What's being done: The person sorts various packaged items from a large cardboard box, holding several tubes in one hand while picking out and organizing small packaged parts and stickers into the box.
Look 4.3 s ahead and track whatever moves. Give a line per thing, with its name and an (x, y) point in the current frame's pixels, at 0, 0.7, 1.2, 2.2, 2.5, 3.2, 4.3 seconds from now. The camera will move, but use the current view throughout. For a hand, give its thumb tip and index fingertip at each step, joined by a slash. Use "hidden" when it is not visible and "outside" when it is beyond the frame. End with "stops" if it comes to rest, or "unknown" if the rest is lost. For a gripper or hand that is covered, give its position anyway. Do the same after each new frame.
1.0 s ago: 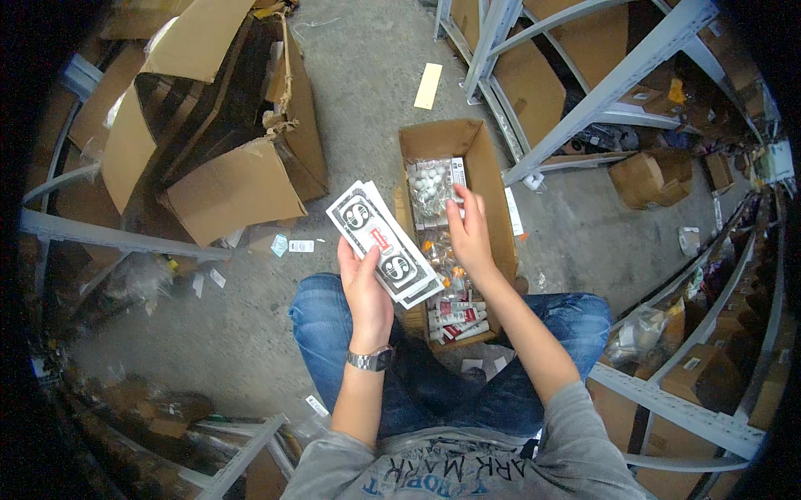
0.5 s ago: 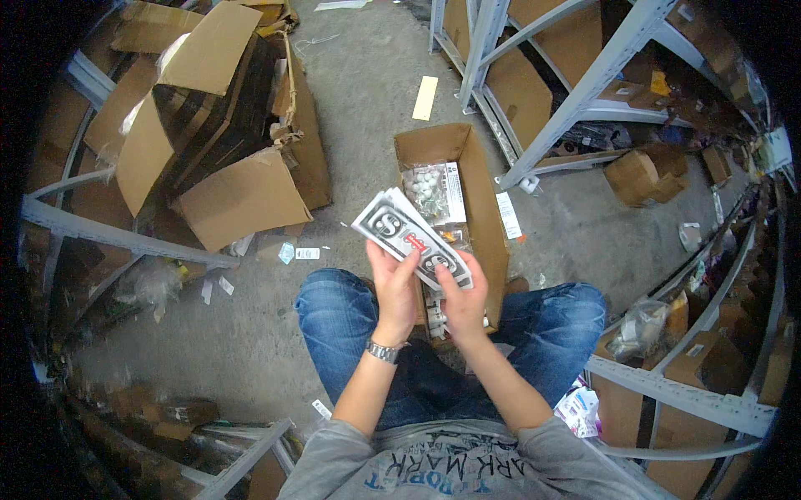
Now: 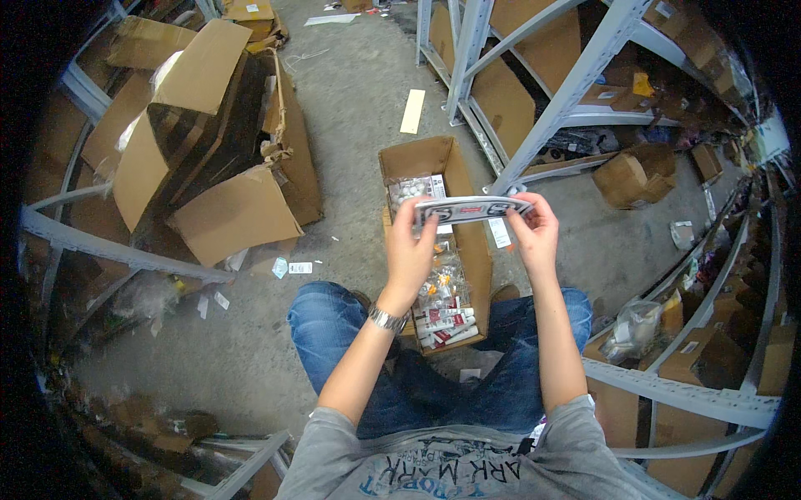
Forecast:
stack of dollar-bill stickers: (472, 209) (483, 214) (482, 220) (480, 203) (474, 201) (427, 203) (451, 196)
left hand: (435, 218)/(429, 204) (457, 194)/(448, 191) (460, 223)/(453, 192) (447, 204)/(444, 198) (440, 200)/(436, 194) (393, 190)/(362, 164) (397, 207)/(377, 173)
right hand: (510, 210)/(511, 202) (529, 205)/(518, 212) (532, 205)/(520, 215) (503, 213)/(508, 211) (500, 215)/(503, 214) (450, 219)/(451, 219) (454, 212)/(459, 202)

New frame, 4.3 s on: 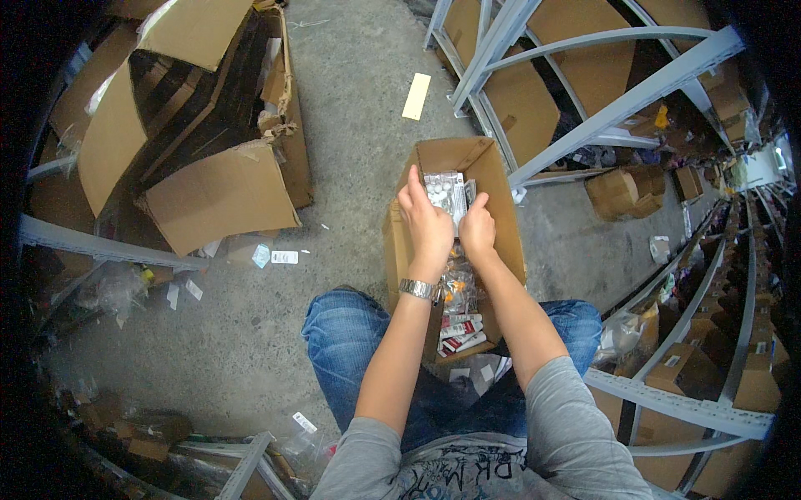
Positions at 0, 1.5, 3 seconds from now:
left hand: (428, 208)/(411, 168) (427, 253)/(406, 229) unknown
right hand: (472, 215)/(479, 205) (503, 267)/(513, 246) unknown

